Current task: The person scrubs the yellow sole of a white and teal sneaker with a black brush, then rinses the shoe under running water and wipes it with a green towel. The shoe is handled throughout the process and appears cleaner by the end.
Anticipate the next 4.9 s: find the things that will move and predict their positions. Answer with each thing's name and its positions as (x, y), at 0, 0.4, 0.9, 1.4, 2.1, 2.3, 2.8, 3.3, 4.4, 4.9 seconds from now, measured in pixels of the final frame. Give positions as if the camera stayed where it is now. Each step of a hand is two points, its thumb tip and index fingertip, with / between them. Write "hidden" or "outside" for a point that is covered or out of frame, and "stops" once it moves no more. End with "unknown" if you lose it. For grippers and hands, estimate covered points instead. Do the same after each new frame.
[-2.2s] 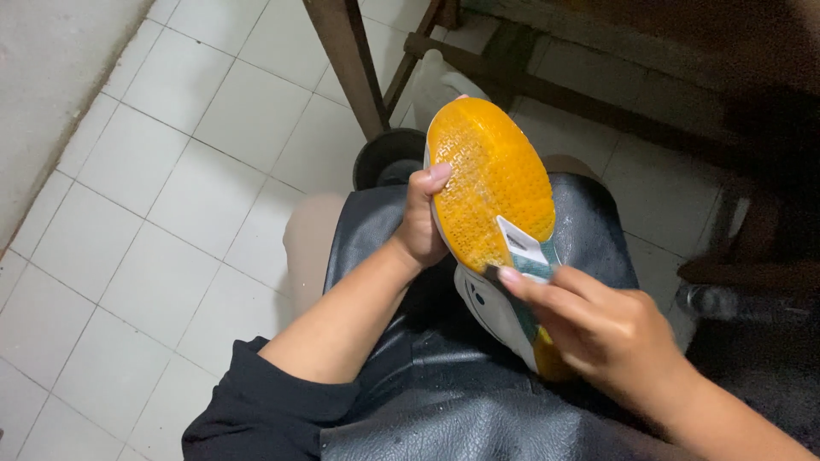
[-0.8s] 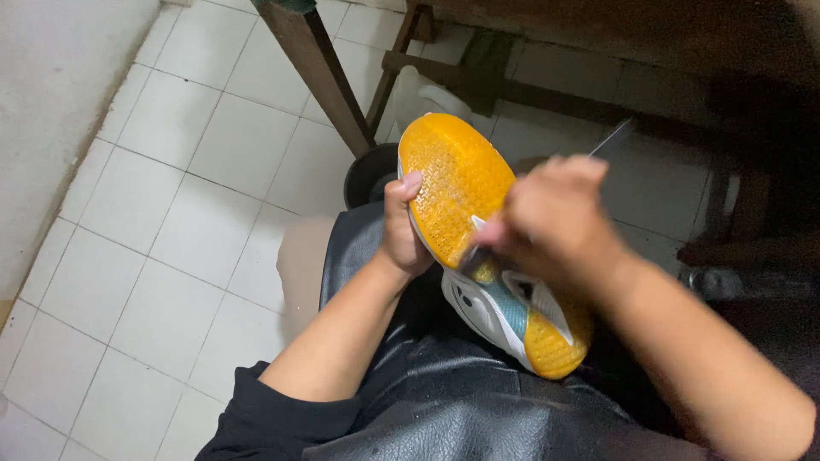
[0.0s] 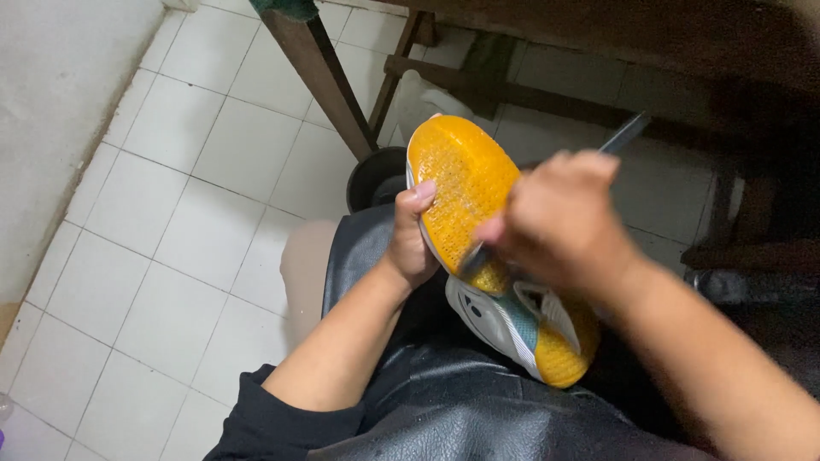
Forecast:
white and teal sneaker with yellow sole: (487, 250) (491, 254) (491, 256) (496, 254) (496, 262) (496, 268) (493, 263) (477, 252) (486, 265) (477, 262)
black long-handled brush: (553, 195) (596, 163) (613, 139) (609, 145) (617, 168) (641, 122) (589, 155) (555, 207) (601, 140) (635, 134)
left hand: (426, 189)/(467, 168) (426, 194)/(466, 170) (431, 202)/(473, 175) (428, 198)/(479, 168) (430, 214)/(444, 135) (422, 215)/(455, 165) (421, 213)/(453, 157) (425, 230)/(438, 135) (411, 219)/(457, 176) (404, 245)/(423, 140)
right hand: (486, 223)/(526, 225) (490, 208)/(548, 200) (509, 172)/(558, 188) (505, 173)/(559, 194) (495, 218)/(554, 228) (524, 153)/(571, 173) (497, 174)/(547, 194) (481, 217)/(537, 223) (483, 183)/(547, 189) (545, 135)/(593, 165)

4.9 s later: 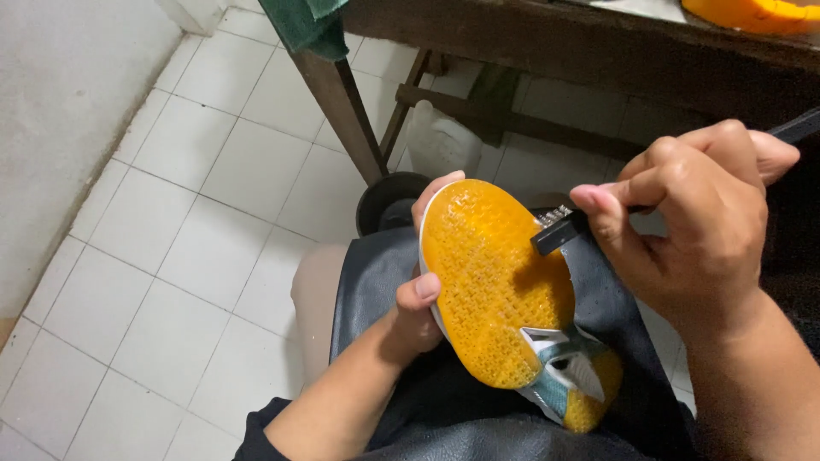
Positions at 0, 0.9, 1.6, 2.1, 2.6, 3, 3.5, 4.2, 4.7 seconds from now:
white and teal sneaker with yellow sole: (510, 302) (507, 307) (507, 316) (496, 301) (491, 291) (488, 292) (494, 305) (496, 307) (498, 314)
black long-handled brush: (666, 186) (609, 147) (691, 55) (601, 103) (557, 134) (566, 145) (615, 106) (613, 170) (659, 100)
left hand: (441, 285)/(454, 180) (428, 281)/(455, 185) (418, 282)/(453, 195) (410, 267)/(441, 186) (410, 258)/(443, 177) (401, 262)/(436, 182) (408, 277)/(440, 189) (429, 260)/(450, 189) (413, 273)/(447, 201)
right hand: (577, 182)/(624, 212) (496, 180)/(550, 225) (567, 72)/(623, 143) (520, 120)/(563, 166) (484, 159)/(528, 196) (490, 143)/(533, 188) (552, 100)/(586, 163) (534, 148)/(576, 198) (567, 109)/(610, 150)

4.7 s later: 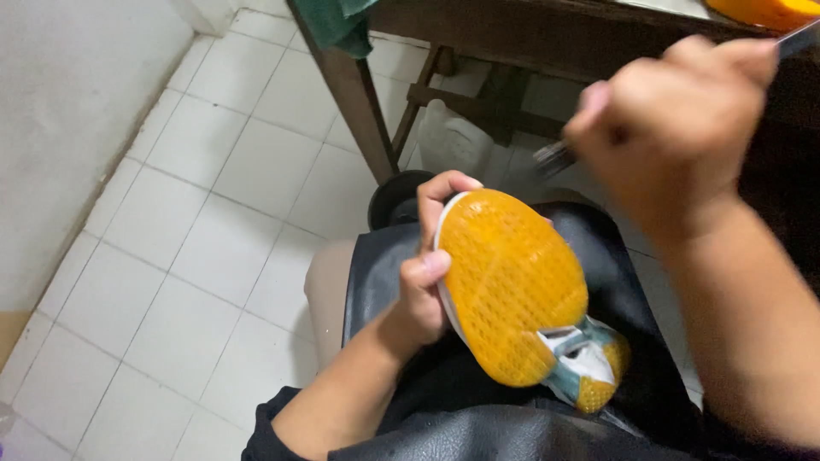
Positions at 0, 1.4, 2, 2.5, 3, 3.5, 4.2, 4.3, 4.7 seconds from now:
white and teal sneaker with yellow sole: (523, 301) (520, 324) (494, 253) (484, 262) (496, 273) (526, 310) (508, 295) (511, 294) (517, 303)
black long-handled brush: (673, 99) (579, 201) (577, 234) (570, 227) (609, 239) (655, 161) (658, 227) (629, 207) (657, 164)
left hand: (442, 262)/(471, 195) (456, 257)/(478, 190) (446, 256)/(472, 191) (443, 264)/(467, 201) (450, 268)/(476, 201) (457, 275)/(473, 210) (448, 276)/(477, 204) (445, 279)/(470, 207) (436, 280)/(463, 210)
right hand: (583, 108)/(626, 146) (509, 219)/(547, 258) (528, 224)/(553, 246) (514, 207)/(557, 240) (529, 241)/(578, 286) (561, 167)/(606, 227) (584, 222)/(624, 276) (566, 207)/(600, 252) (605, 143)/(640, 186)

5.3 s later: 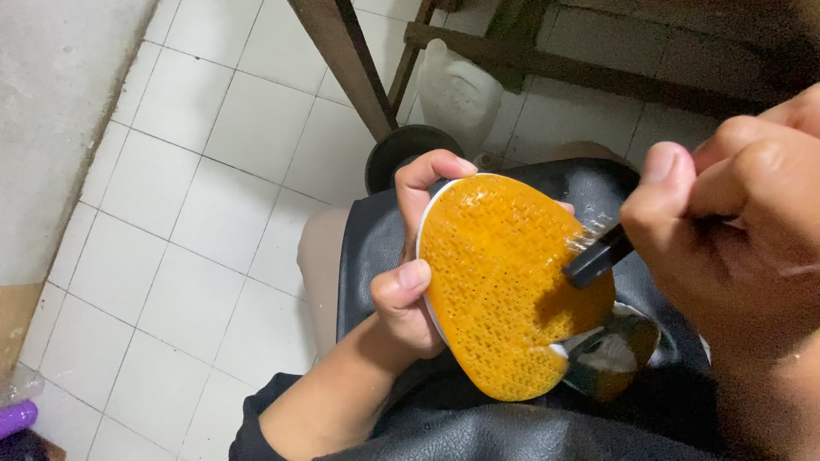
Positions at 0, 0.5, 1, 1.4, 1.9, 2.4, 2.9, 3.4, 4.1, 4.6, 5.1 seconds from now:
white and teal sneaker with yellow sole: (523, 295) (520, 292) (506, 293) (493, 262) (536, 297) (512, 259) (530, 298) (499, 272) (540, 324) (538, 342) (562, 352)
black long-handled brush: (628, 238) (684, 142) (641, 186) (632, 245) (753, 134) (643, 260) (743, 107) (614, 233) (753, 94) (731, 176) outside
left hand: (423, 274)/(464, 178) (417, 267)/(450, 179) (425, 261)/(456, 171) (451, 260)/(468, 170) (436, 265)/(463, 169) (437, 260)/(464, 170) (423, 257)/(452, 171) (417, 245)/(449, 163) (420, 301)/(462, 201) (446, 332)/(493, 218) (444, 342)/(488, 225)
right hand: (664, 143)/(706, 222) (575, 152)/(627, 205) (524, 217)/(582, 270) (531, 251)/(582, 300) (596, 164)/(639, 239) (517, 254)/(552, 307) (606, 124)/(653, 178) (543, 233)/(580, 288) (680, 76)/(726, 154) (630, 140)/(680, 218) (680, 67)/(706, 161)

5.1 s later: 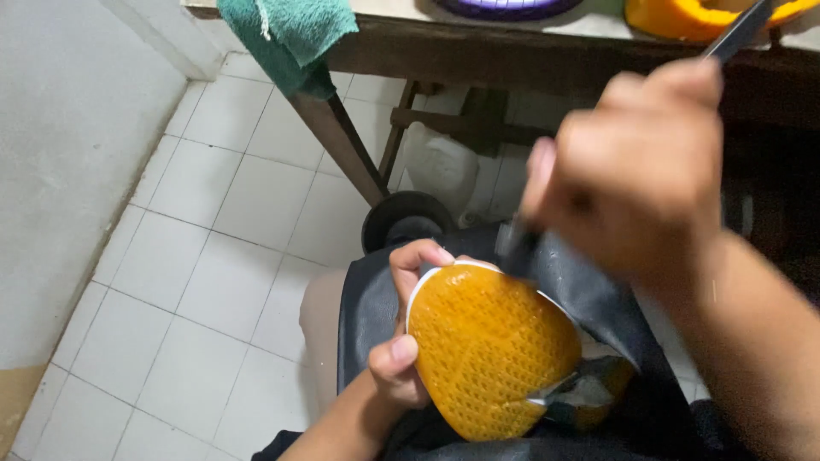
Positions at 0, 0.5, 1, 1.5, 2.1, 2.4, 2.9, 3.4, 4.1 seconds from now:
white and teal sneaker with yellow sole: (504, 355) (511, 352) (511, 350) (488, 319) (367, 210) (374, 238) (393, 196) (382, 209) (363, 208)
black long-handled brush: (638, 134) (632, 104) (614, 201) (573, 102) hidden hidden hidden hidden hidden
left hand: (415, 351)/(447, 266) (415, 342)/(448, 265) (421, 345)/(452, 263) (412, 341)/(396, 191) (304, 185)/(283, 110) (319, 190)/(298, 165) (363, 238)/(358, 221) (338, 206)/(348, 194) (322, 196)/(333, 195)
right hand: (543, 160)/(573, 214) (530, 129)/(560, 186) (529, 202)/(590, 257) (558, 107)/(534, 103) (358, 243)/(328, 57) (390, 273)/(407, 166) (427, 152)/(404, 177) (467, 230)/(481, 219) (464, 234)/(473, 218)

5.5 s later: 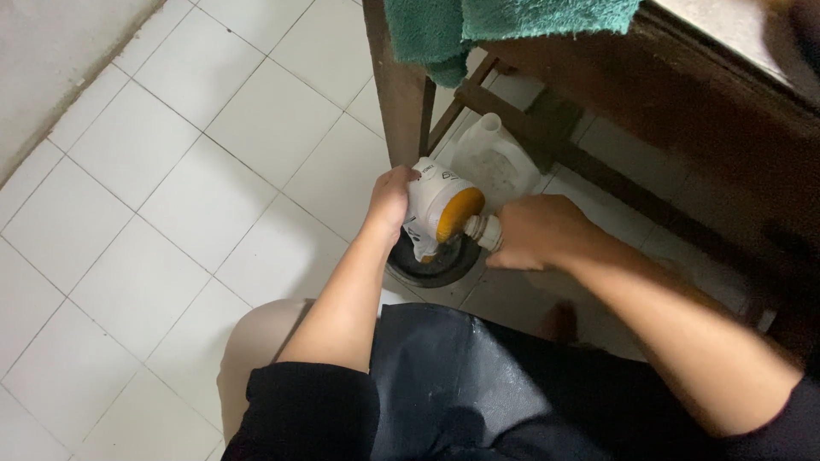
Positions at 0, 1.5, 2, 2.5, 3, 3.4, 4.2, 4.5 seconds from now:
white and teal sneaker with yellow sole: (439, 211) (419, 198) (414, 199) (428, 204) (454, 211) (475, 218) (384, 224) (371, 211)
small clear plastic bottle: (500, 236) (487, 248) (495, 244) (490, 248) (498, 260) (503, 281) (528, 387) (528, 387)
green towel: (493, 26) (493, 26) (493, 26) (493, 26) (493, 26) (493, 26) outside hidden
left hand: (417, 176)/(422, 181) (377, 154)/(386, 158) (370, 151)/(379, 154) (394, 159)/(406, 162) (432, 185)/(434, 184) (465, 217)/(456, 194) (345, 226)/(341, 183) (314, 213)/(321, 171)
right hand: (489, 248)/(518, 249) (464, 260)/(495, 266) (479, 262)/(509, 266) (479, 259)/(494, 248) (483, 261)/(495, 247) (496, 253)/(502, 241) outside/(461, 58) unknown

